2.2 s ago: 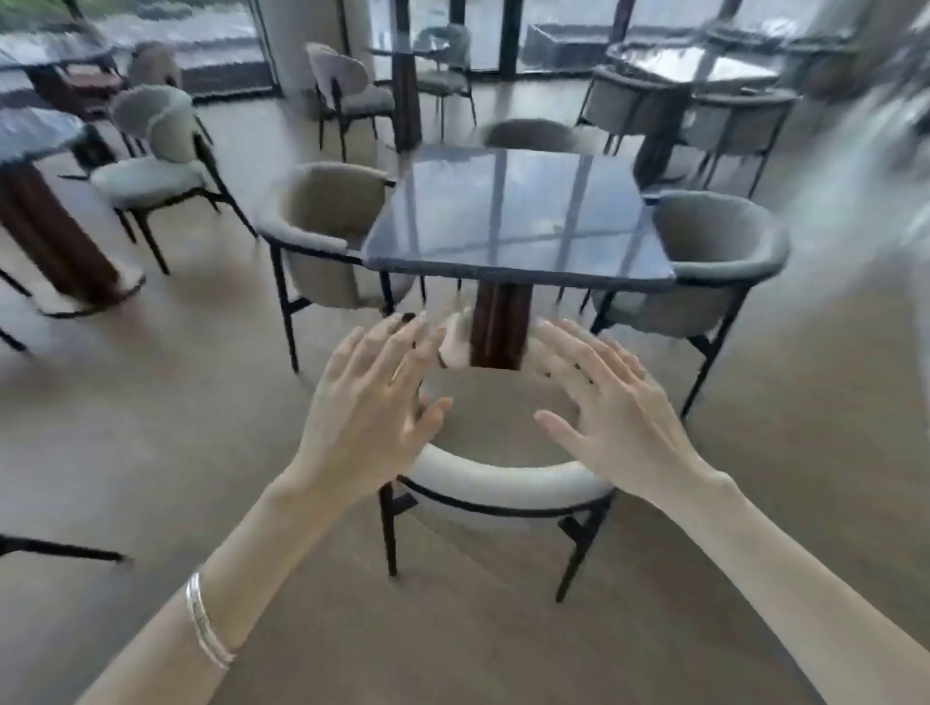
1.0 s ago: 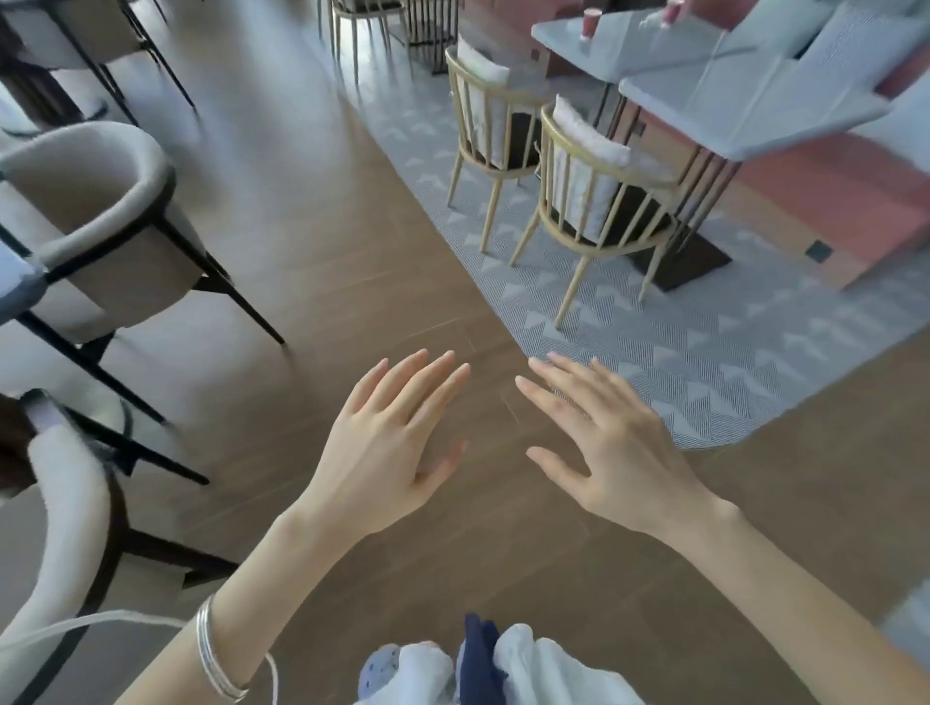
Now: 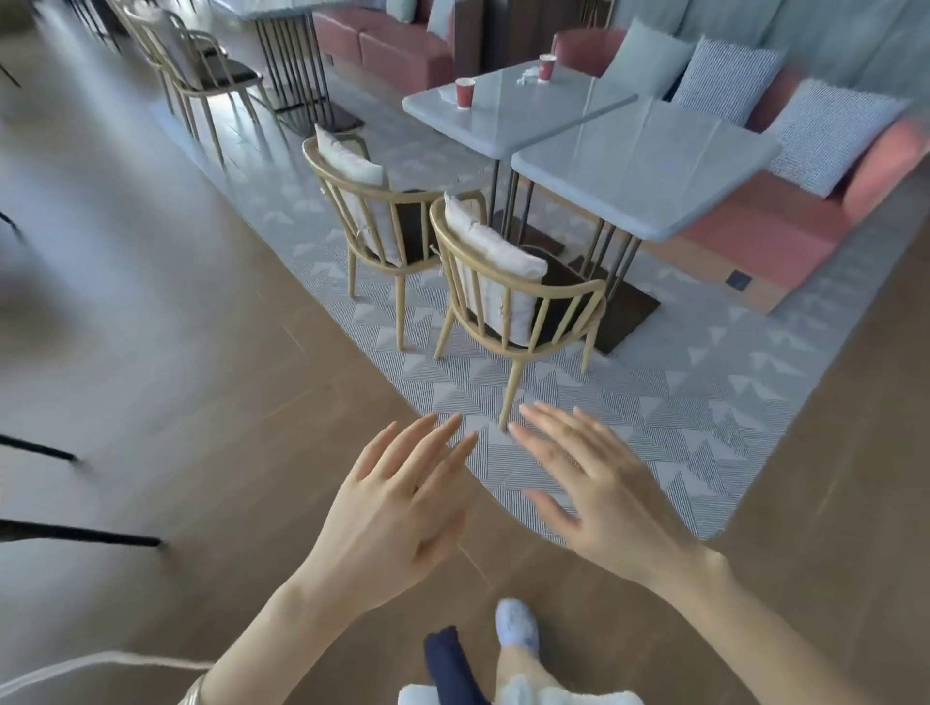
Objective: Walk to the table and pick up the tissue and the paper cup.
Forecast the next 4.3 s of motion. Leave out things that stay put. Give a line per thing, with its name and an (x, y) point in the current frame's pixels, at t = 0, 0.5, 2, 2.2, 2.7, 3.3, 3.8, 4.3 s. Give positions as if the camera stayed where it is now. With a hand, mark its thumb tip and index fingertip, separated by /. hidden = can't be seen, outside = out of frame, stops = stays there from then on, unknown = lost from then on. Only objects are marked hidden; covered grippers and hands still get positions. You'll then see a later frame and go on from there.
left hand: (463, 510)/(470, 435) (504, 312)/(493, 282) (271, 125)/(268, 109) (259, 106)/(257, 87) (224, 75)/(229, 66) (216, 57)/(227, 54) (273, 27)/(285, 25) (304, 25)/(320, 26)
right hand: (527, 484)/(515, 421) (537, 308)/(518, 274) (299, 126)/(290, 117) (290, 99)/(282, 85) (248, 72)/(246, 62) (245, 60)/(248, 50) (292, 34)/(297, 25) (316, 28)/(326, 25)

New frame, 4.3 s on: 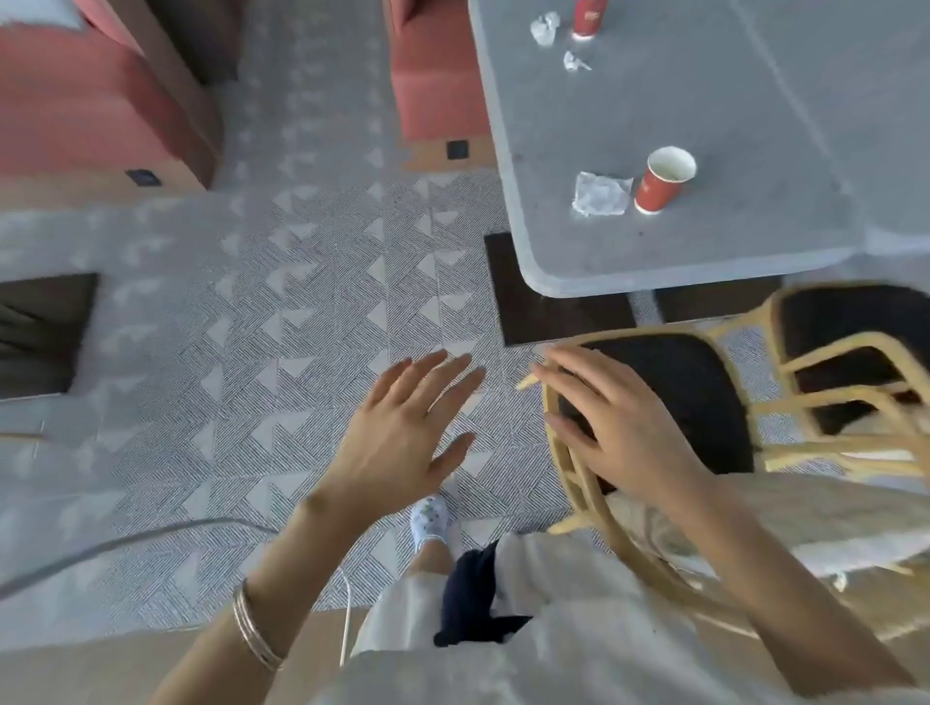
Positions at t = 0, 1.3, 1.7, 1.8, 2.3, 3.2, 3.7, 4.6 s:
red paper cup: (664, 179) (664, 179) (664, 179) (664, 179) (663, 180) (587, 148) (548, 107) outside
large white tissue: (602, 195) (602, 195) (602, 195) (602, 195) (608, 194) (548, 128) (528, 90) (548, 17)
left hand: (473, 431)/(476, 373) (579, 133)/(593, 118) (583, 144)/(610, 125) (571, 159)/(601, 139) (580, 205)/(606, 202) (519, 143)/(537, 136) (513, 94)/(523, 104) (524, 31)/(544, 29)
right hand: (545, 411)/(538, 367) (648, 171)/(663, 140) (657, 153)/(679, 129) (653, 153)/(678, 131) (643, 168)/(672, 148) (572, 137)/(609, 117) (528, 92)/(570, 78) outside

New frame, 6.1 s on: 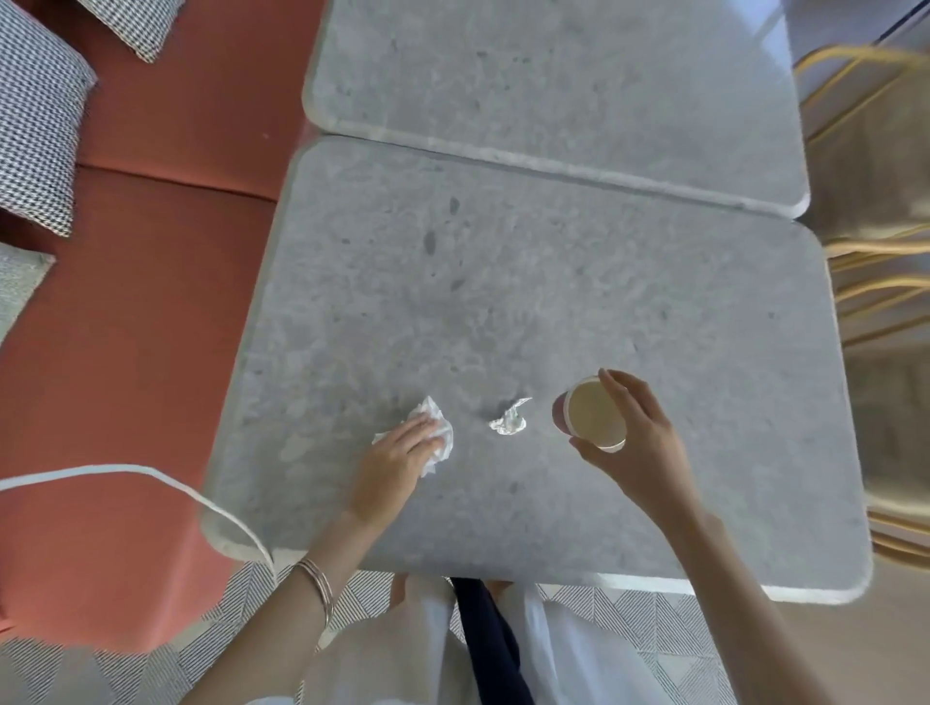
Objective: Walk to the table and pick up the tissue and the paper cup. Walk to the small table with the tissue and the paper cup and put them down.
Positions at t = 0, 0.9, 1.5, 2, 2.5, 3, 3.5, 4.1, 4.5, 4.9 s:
red paper cup: (593, 413) (645, 462) outside outside outside outside hidden hidden hidden hidden
red paper cup: (570, 413) (698, 618) outside outside outside outside outside hidden hidden hidden
large white tissue: (429, 435) (530, 436) outside outside outside outside outside hidden hidden hidden
left hand: (427, 457)/(443, 439) (517, 463)/(543, 451) (711, 699)/outside outside outside outside outside unknown
right hand: (571, 443)/(598, 374) (624, 486)/(658, 421) outside outside outside unknown

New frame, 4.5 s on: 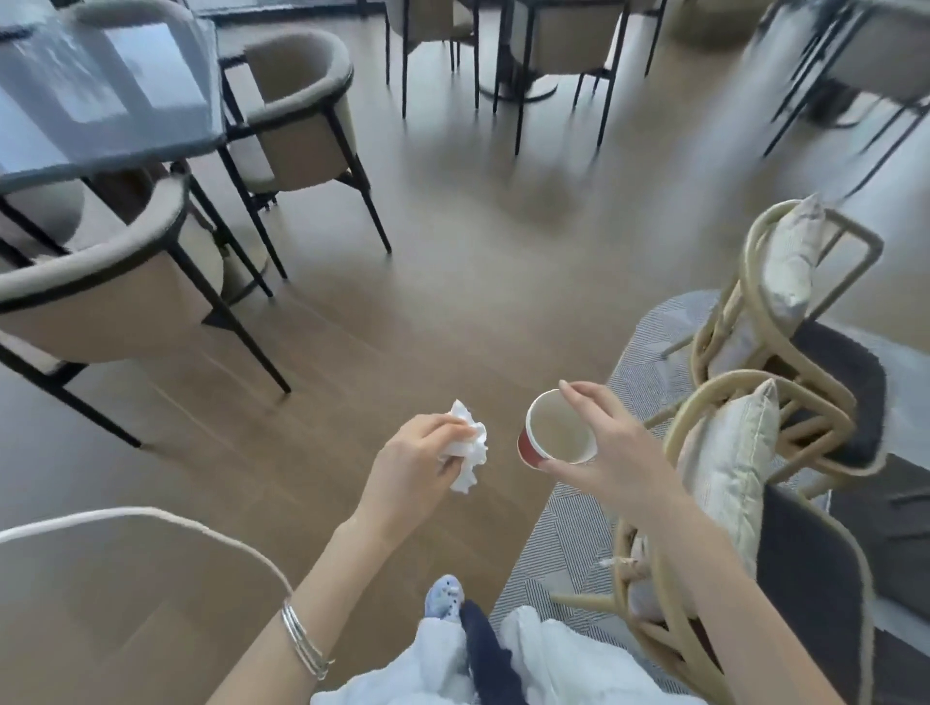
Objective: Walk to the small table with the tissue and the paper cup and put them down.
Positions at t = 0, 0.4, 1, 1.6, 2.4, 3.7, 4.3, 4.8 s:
red paper cup: (559, 427) (571, 310) (652, 139) (718, 62) (888, 22) outside outside outside
red paper cup: (532, 445) (548, 321) (630, 147) (699, 66) (867, 25) outside outside outside
large white tissue: (465, 446) (493, 315) (589, 149) (671, 79) (825, 42) outside outside outside
left hand: (451, 461)/(474, 435) (476, 327)/(498, 310) (576, 156)/(597, 141) (662, 84)/(678, 74) (819, 45)/(835, 39) outside outside outside
right hand: (535, 460)/(559, 376) (550, 331)/(576, 277) (631, 154)/(659, 115) (696, 70)/(730, 47) (863, 28)/(903, 11) outside outside outside

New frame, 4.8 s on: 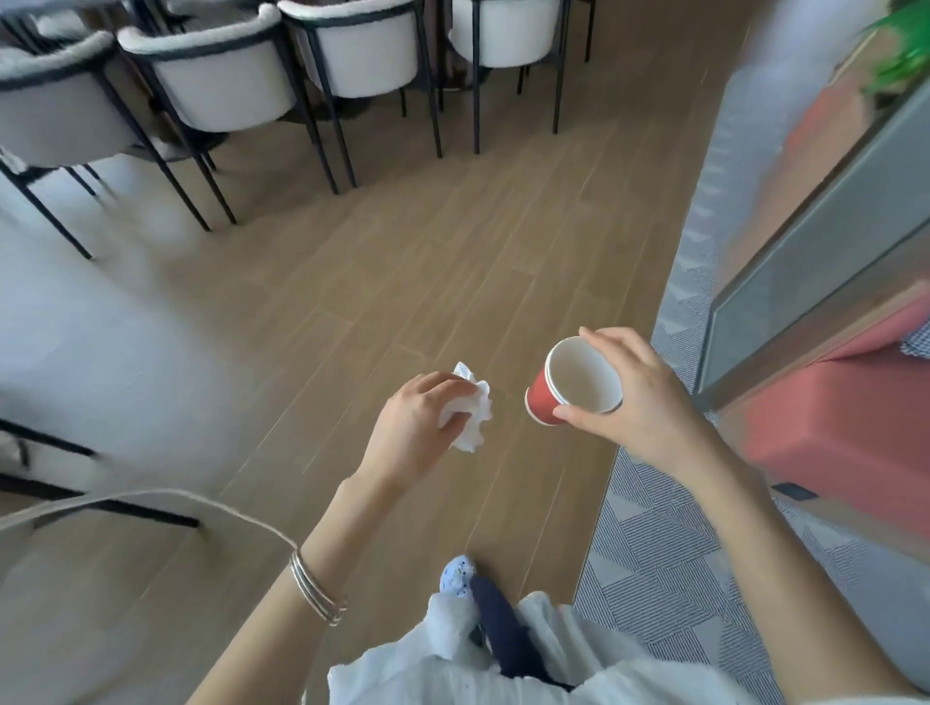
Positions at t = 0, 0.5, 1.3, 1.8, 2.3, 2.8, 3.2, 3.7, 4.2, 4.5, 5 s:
red paper cup: (580, 378) (587, 217) (622, 51) outside outside outside outside outside outside outside outside
red paper cup: (546, 397) (564, 230) (605, 62) outside outside outside outside outside outside outside outside
large white tissue: (468, 407) (503, 249) (560, 81) (579, 10) outside outside outside outside outside outside outside
left hand: (455, 415)/(479, 396) (493, 254)/(511, 242) (554, 84)/(566, 78) (571, 13)/(583, 8) outside outside outside outside outside outside outside
right hand: (551, 409)/(575, 323) (567, 234)/(586, 188) (607, 62)/(621, 35) outside outside outside outside outside outside outside outside

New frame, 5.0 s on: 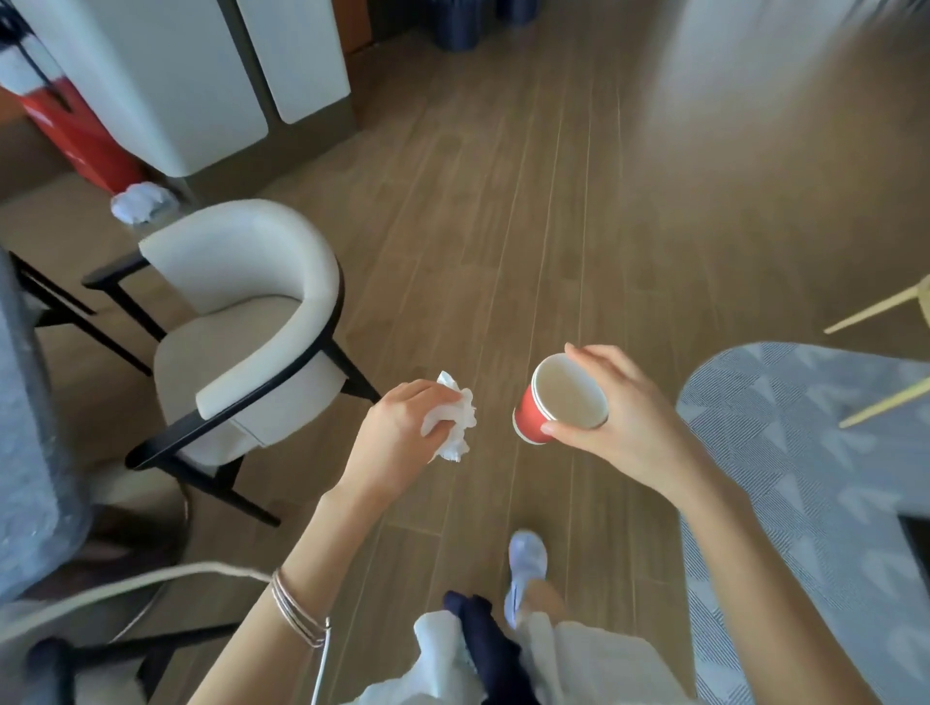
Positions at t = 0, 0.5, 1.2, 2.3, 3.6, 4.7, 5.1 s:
red paper cup: (565, 395) (590, 176) (579, 65) outside outside outside outside
red paper cup: (533, 417) (570, 194) (565, 78) outside outside outside outside
large white tissue: (452, 416) (509, 207) (522, 96) outside outside outside outside
left hand: (447, 421)/(463, 419) (505, 212)/(518, 206) (518, 98)/(525, 91) outside outside outside outside
right hand: (540, 425)/(561, 340) (576, 192)/(585, 146) (569, 74)/(576, 47) outside outside outside outside

